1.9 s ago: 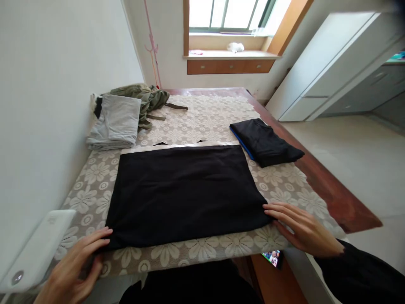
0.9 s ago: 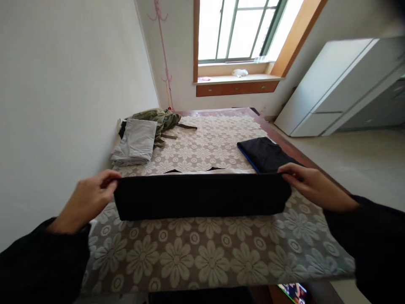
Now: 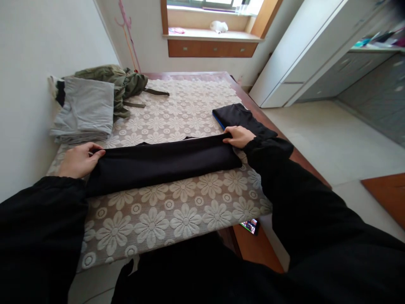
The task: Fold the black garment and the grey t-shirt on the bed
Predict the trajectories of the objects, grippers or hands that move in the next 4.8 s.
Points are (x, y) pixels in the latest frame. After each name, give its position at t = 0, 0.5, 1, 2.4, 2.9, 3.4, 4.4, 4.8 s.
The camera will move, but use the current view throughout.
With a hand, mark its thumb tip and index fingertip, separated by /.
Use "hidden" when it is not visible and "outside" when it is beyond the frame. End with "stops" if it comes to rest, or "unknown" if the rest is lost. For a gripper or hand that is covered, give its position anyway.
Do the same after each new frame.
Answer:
left hand: (103, 150)/(102, 152) (149, 155)/(149, 146) (175, 163)/(171, 145) (175, 182)/(168, 147) stops
right hand: (224, 142)/(223, 137) (195, 150)/(187, 141) (177, 162)/(172, 146) (174, 180)/(169, 149) stops

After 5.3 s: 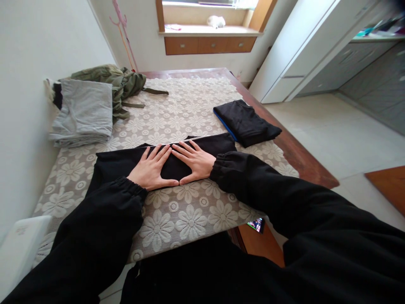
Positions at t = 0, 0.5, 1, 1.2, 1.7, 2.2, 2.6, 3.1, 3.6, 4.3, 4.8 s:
black garment with white trim: (170, 165) (170, 165) (170, 165) (170, 165) (170, 165) (170, 165) (170, 165) (167, 165) (159, 165) (189, 164) (185, 162)
left hand: (178, 182)/(171, 149) (166, 184)/(161, 151) (140, 186)/(133, 154) (135, 187)/(128, 156) (123, 182)/(111, 159) (98, 182)/(98, 170) (99, 174)/(105, 171) (95, 175)/(95, 165) (100, 145)/(104, 129) (190, 155)/(191, 144) (167, 186)/(188, 165)
right hand: (179, 183)/(170, 151) (190, 181)/(180, 151) (209, 174)/(201, 145) (211, 174)/(203, 145) (222, 160)/(220, 140) (213, 163)/(208, 147) (212, 149)/(208, 143) (225, 136)/(220, 136) (218, 141)/(213, 145) (208, 158)/(207, 134) (205, 158)/(201, 139)

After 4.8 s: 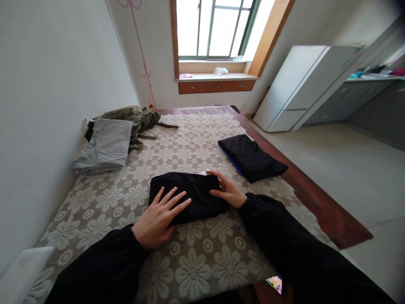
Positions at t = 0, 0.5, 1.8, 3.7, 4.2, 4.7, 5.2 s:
black garment with white trim: (190, 196) (188, 197) (189, 195) (177, 194) (175, 199) (188, 187) (247, 102)
left hand: (170, 222)/(192, 200) (151, 226)/(180, 208) (189, 196)/(184, 176) unknown
right hand: (209, 194)/(206, 173) (210, 195)/(207, 174) (209, 196)/(202, 185) (197, 191)/(212, 159) (214, 197)/(201, 189) (207, 185)/(209, 178) (255, 94)/(260, 88)

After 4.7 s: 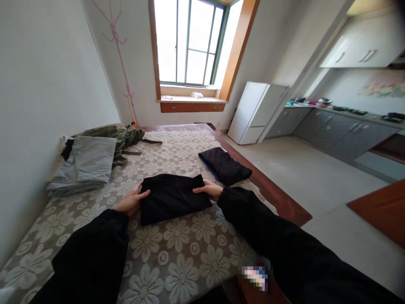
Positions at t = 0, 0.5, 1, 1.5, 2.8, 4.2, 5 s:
black garment with white trim: (173, 198) (217, 123) hidden hidden (225, 162) stops
grey t-shirt: (85, 164) (85, 164) (85, 164) (85, 164) (85, 164) (153, 203) (152, 210)
left hand: (155, 192)/(152, 179) (148, 192)/(150, 183) (149, 192)/(151, 184) (148, 191)/(151, 184) (149, 189)/(151, 184) (159, 204)/(163, 194) (85, 205)/(91, 202)
right hand: (191, 193)/(192, 187) (220, 118)/(222, 115) unknown

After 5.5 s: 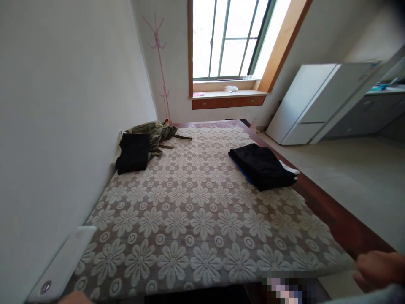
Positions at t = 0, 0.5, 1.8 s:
grey t-shirt: (183, 211) (186, 234) (192, 233)

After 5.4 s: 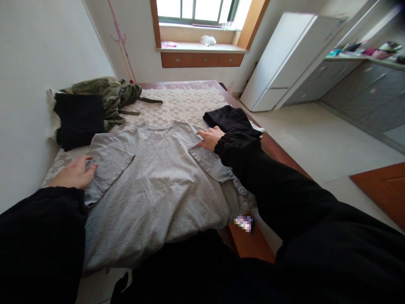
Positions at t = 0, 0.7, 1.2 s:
left hand: (96, 160)/(90, 158) (87, 156)/(89, 154) (105, 154)/(97, 148)

